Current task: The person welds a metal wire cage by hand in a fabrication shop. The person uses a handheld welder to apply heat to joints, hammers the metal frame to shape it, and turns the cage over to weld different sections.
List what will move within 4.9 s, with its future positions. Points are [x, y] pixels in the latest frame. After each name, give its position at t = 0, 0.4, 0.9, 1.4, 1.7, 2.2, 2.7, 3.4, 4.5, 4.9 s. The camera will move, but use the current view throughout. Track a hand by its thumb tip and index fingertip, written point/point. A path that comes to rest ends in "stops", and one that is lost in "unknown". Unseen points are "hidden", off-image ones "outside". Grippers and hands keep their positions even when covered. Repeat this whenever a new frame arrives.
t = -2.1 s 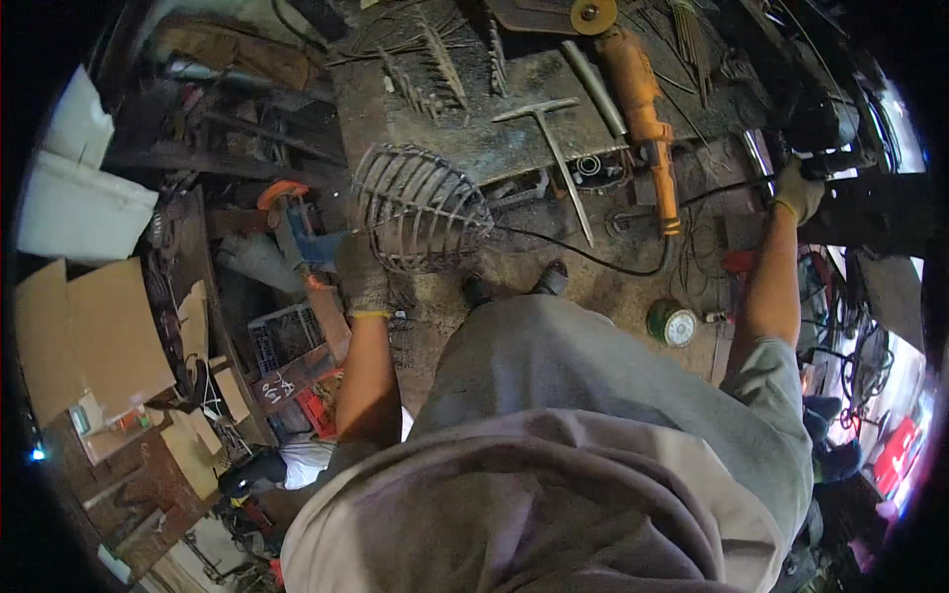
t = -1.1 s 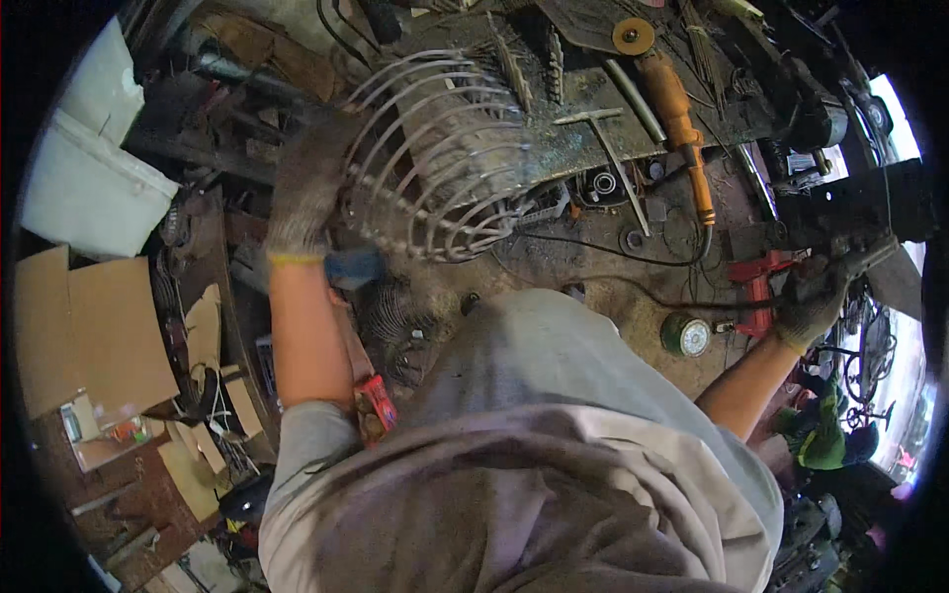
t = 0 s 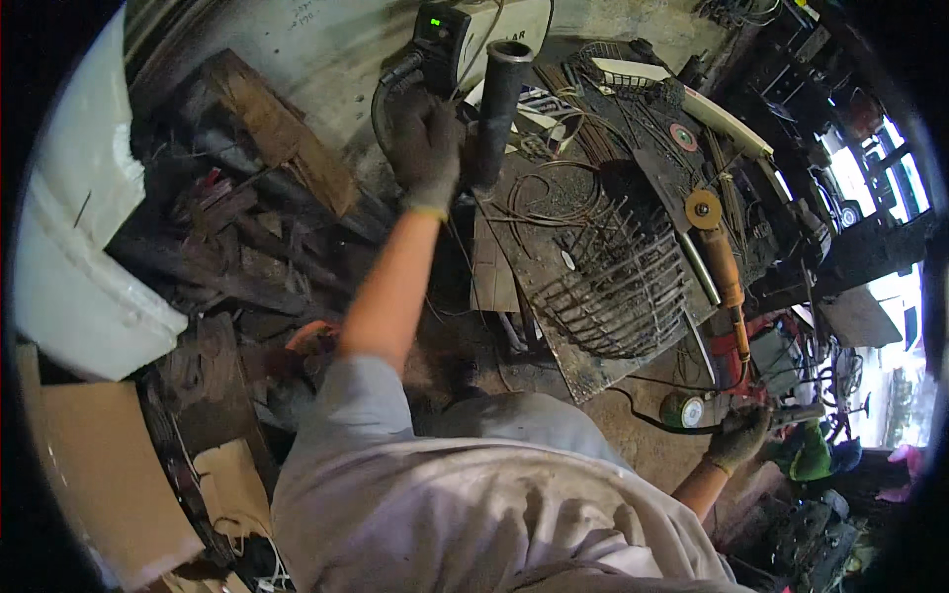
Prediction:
welding electrode holder with rod: [783, 417] [760, 451] [755, 445] [757, 445] [755, 449] [752, 461] [750, 461] [747, 458] [743, 466] [734, 462]
left hand: [452, 106]/[447, 107] [452, 38]/[441, 36] [449, 35]/[443, 38] [447, 37]/[440, 39] [450, 35]/[444, 39] [454, 37]/[447, 38] [454, 39]/[451, 39] [454, 39]/[450, 40] [454, 38]/[449, 40] [439, 48]/[426, 54]
right hand: [768, 408]/[762, 401] [741, 441]/[737, 440] [739, 436]/[729, 437] [743, 434]/[732, 434] [741, 439]/[731, 439] [736, 445]/[727, 447] [734, 446]/[725, 446] [731, 444]/[721, 446] [730, 451]/[719, 453] [736, 470]/[723, 462]

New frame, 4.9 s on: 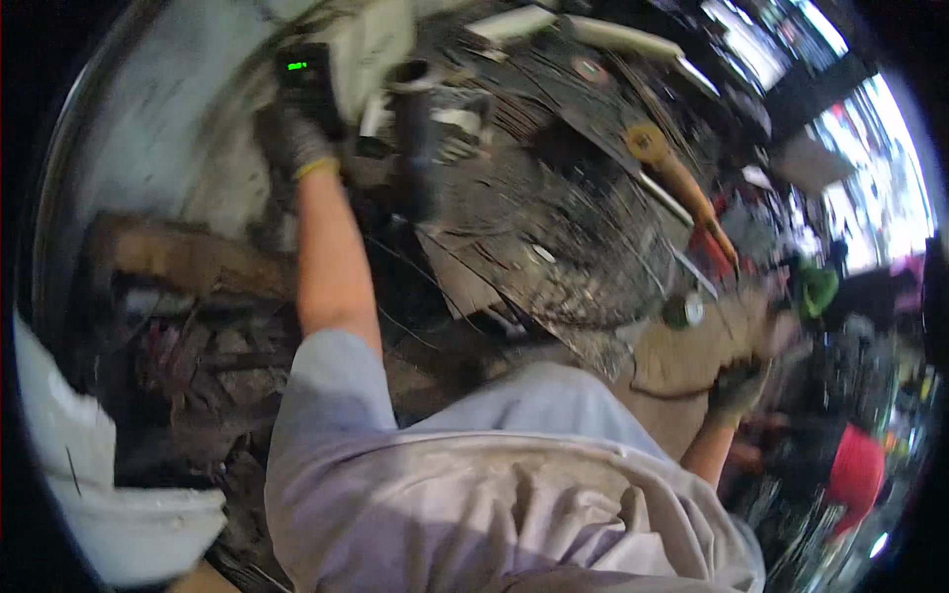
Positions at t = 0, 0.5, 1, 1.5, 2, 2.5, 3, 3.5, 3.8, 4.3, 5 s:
metal wire cage: [581, 259] [634, 267] [583, 287] [563, 337] [548, 353] [541, 350] [542, 349] [530, 344] [527, 344] [540, 343] [542, 343]
welding electrode holder with rod: [764, 356] [776, 338] [759, 321] [756, 324] [772, 312] [774, 308] [754, 325] stops
left hand: [306, 96]/[294, 108] [608, 256]/[573, 219] [559, 279]/[510, 272] [518, 348]/[485, 341] [505, 365]/[486, 349] [495, 395]/[489, 374] [504, 382]/[496, 378] [487, 375]/[476, 364] [486, 377]/[474, 371] [492, 373]/[485, 362] [504, 370]/[493, 360]
right hand: [768, 361]/[754, 361] [751, 341]/[753, 332] [751, 349]/[745, 334] [751, 357]/[748, 344] [766, 350]/[760, 331] [772, 339]/[752, 321] [758, 355]/[738, 342] [756, 360]/[731, 341] stops

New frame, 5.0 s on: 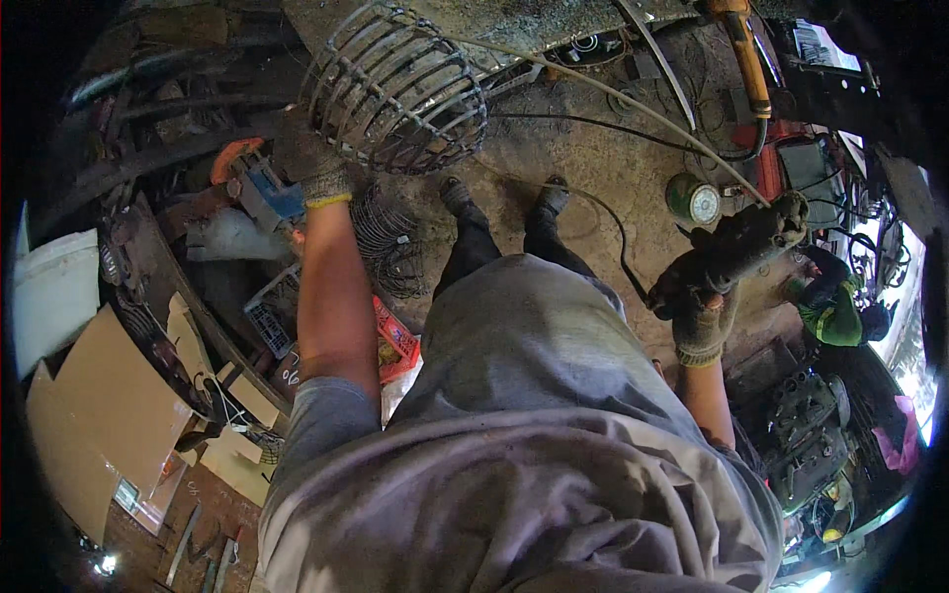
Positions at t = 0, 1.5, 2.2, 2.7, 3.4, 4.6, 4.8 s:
left hand: [317, 106]/[314, 94] [311, 126]/[309, 120] stops
right hand: [715, 299]/[694, 236] [707, 295]/[694, 235] [712, 293]/[689, 231] [739, 261]/[697, 226] [721, 306]/[704, 245] [724, 311]/[695, 238] [716, 314]/[688, 236]

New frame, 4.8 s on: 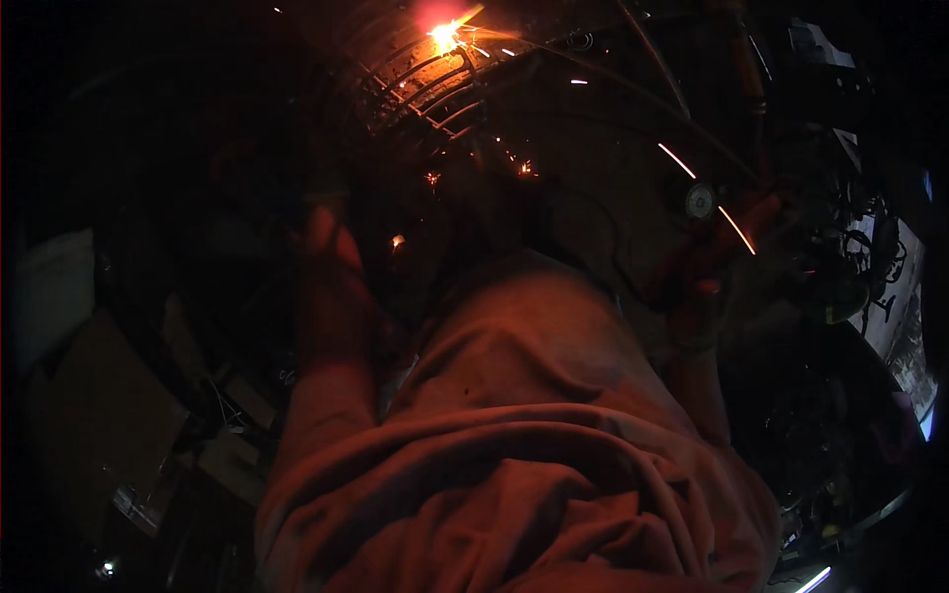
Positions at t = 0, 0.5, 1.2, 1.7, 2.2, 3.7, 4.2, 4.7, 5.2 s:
metal wire cage: [403, 86] [402, 86] [407, 84] [411, 79] [407, 82] [372, 92] [355, 92] [366, 91] [378, 87]
welding electrode holder with rod: [737, 237] [727, 220] [738, 227] [735, 209] [734, 201] [750, 206] [742, 205] stops
left hand: [324, 115]/[320, 108] [326, 106]/[321, 99] [334, 99]/[327, 92] [332, 101]/[324, 94] [337, 98]/[327, 91] [292, 129]/[276, 130] [272, 134]/[257, 132] [277, 131]/[261, 123] [303, 119]/[280, 117]
right hand: [716, 287]/[685, 219] [703, 274]/[678, 209] [728, 270]/[700, 203] [712, 258]/[684, 198] [702, 255]/[680, 198] [738, 251]/[694, 205] [727, 246]/[693, 218] stops

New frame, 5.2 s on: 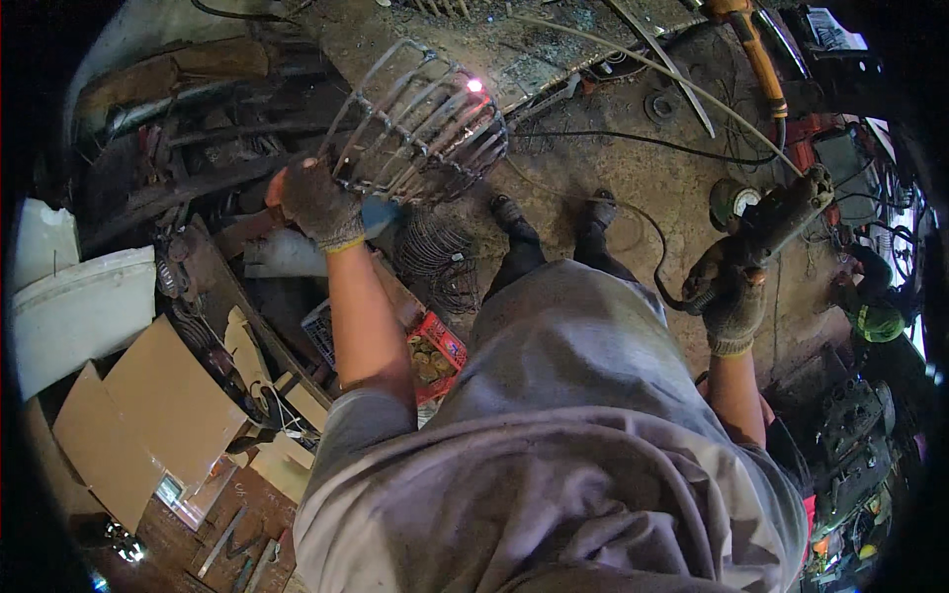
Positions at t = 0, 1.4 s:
metal wire cage: [415, 125] [450, 122]
welding electrode holder with rod: [774, 222] [750, 222]
left hand: [346, 159]/[324, 157] [373, 142]/[368, 130]
right hand: [759, 268]/[726, 236] [717, 273]/[705, 218]

